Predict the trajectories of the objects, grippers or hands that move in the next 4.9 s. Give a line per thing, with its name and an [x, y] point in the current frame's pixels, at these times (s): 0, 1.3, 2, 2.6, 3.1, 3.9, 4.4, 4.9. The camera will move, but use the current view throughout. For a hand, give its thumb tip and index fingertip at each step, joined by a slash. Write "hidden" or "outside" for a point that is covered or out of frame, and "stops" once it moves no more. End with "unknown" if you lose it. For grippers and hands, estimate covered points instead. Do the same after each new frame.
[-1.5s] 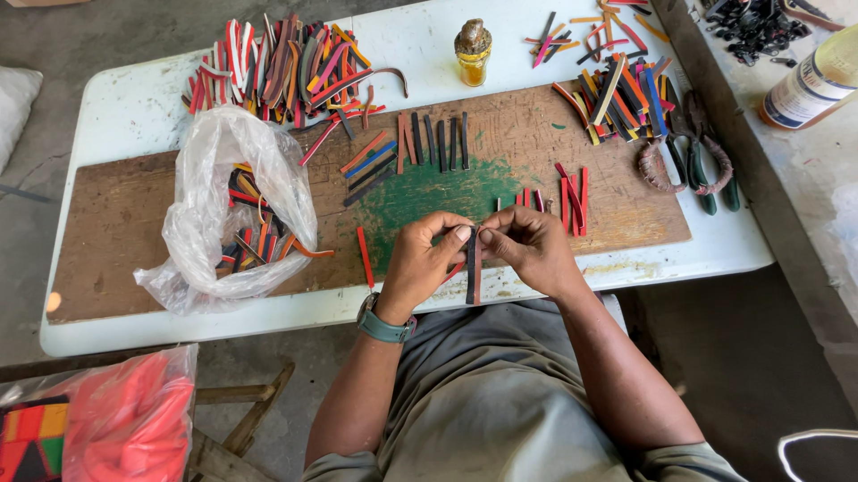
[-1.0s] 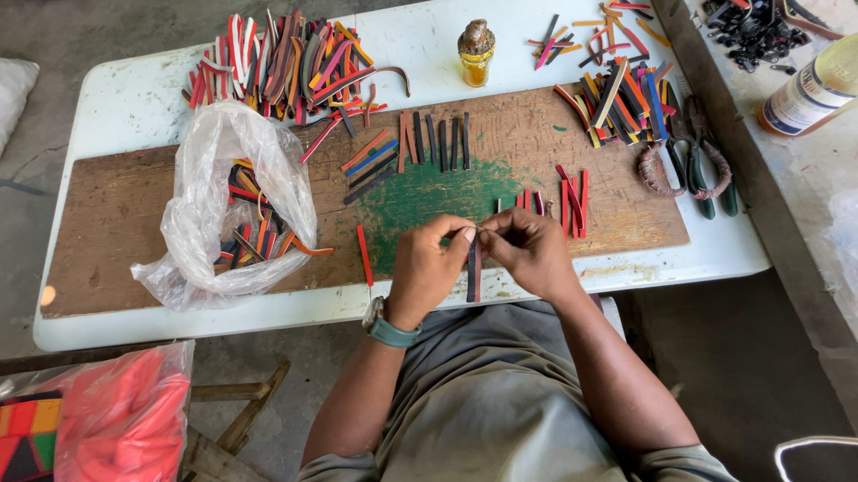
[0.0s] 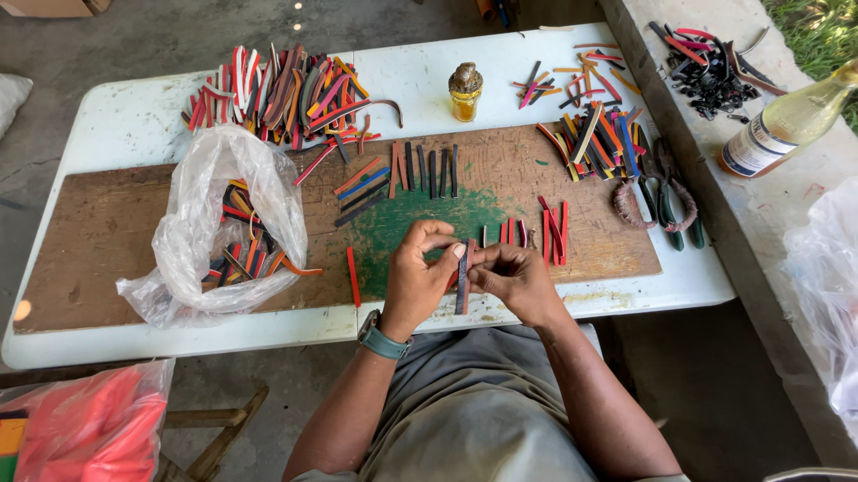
black and brown strip pair: [464, 278] [624, 124] hidden hidden hidden hidden hidden hidden
black strip: [454, 171] [454, 171] [400, 230] [356, 277] [335, 283] [398, 268] [425, 244] [429, 238]
red strip: [353, 276] [353, 276] [353, 276] [353, 276] [359, 274] [432, 229] [445, 236] [450, 235]
left hand: [461, 250]/[448, 227] [450, 259]/[444, 247] [485, 147]/[486, 145] [363, 271]/[356, 246] [351, 293]/[344, 265] [406, 279]/[404, 247] [433, 260]/[433, 216] [433, 264]/[434, 212]
right hand: [476, 272]/[471, 263] [620, 140]/[627, 139] [630, 161]/[632, 154] [494, 220]/[486, 210] [369, 260]/[345, 251] [449, 243]/[441, 239] [451, 268]/[443, 243] [454, 273]/[447, 241]

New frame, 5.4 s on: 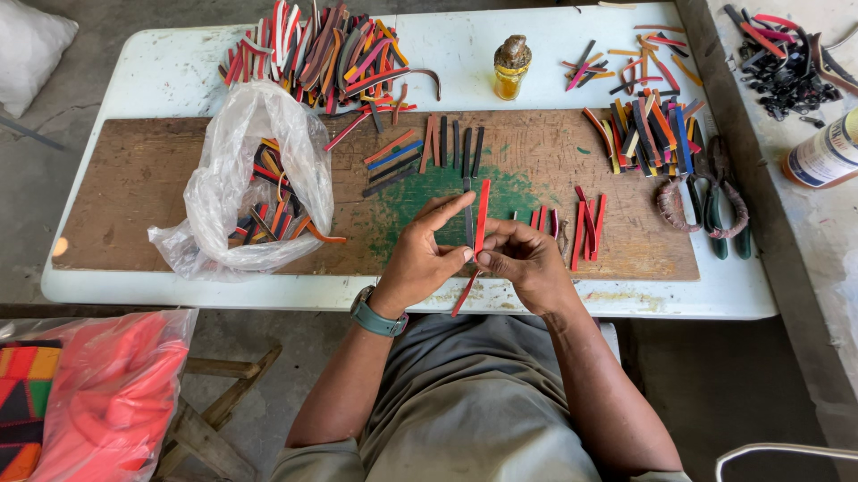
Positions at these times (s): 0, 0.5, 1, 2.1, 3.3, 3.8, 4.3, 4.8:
black strip: [468, 217] [478, 228] [476, 227] [479, 241] [478, 254] [485, 257] [499, 264] [492, 266]
red strip: [481, 220] [485, 229] [487, 226] [486, 240] [486, 252] [490, 256] [503, 266] [495, 268]
left hand: [466, 248]/[473, 190] [474, 254]/[489, 198] [472, 243]/[480, 198] [475, 243]/[484, 213] [477, 241]/[472, 213] [485, 236]/[484, 209] [495, 239]/[491, 208] [492, 232]/[489, 202]
right hand: [483, 257]/[481, 223] [489, 252]/[485, 235] [493, 247]/[491, 235] [492, 247]/[493, 238] [493, 244]/[491, 238] [491, 242]/[495, 247] [512, 238]/[509, 230] [507, 241]/[506, 233]

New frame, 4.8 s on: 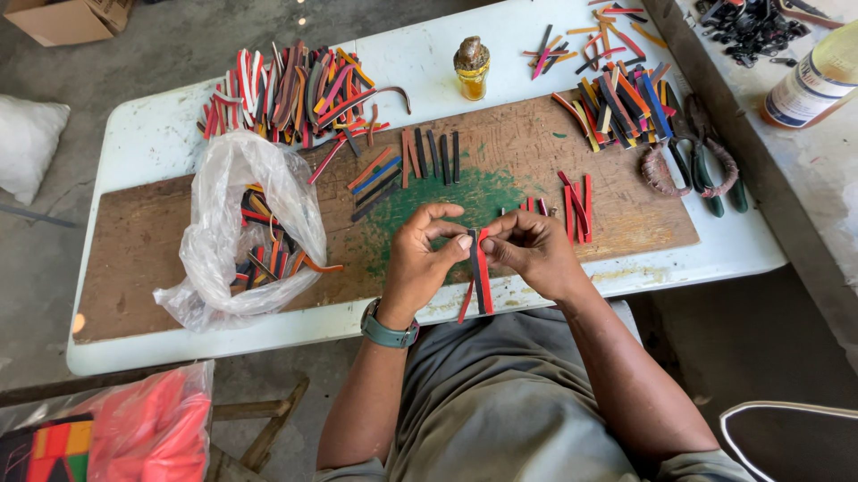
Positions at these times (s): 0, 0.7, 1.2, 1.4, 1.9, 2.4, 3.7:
black strip: [477, 272] [476, 276] [496, 266] [499, 272] [493, 273] [493, 275] [489, 260]
red strip: [484, 272] [483, 276] [503, 266] [506, 271] [502, 272] [500, 274] [496, 259]
left hand: [470, 239]/[462, 209] [470, 239]/[463, 210] [487, 230]/[478, 204] [483, 235]/[470, 213] [476, 233]/[457, 226] [478, 237]/[460, 219] [491, 248]/[472, 218]

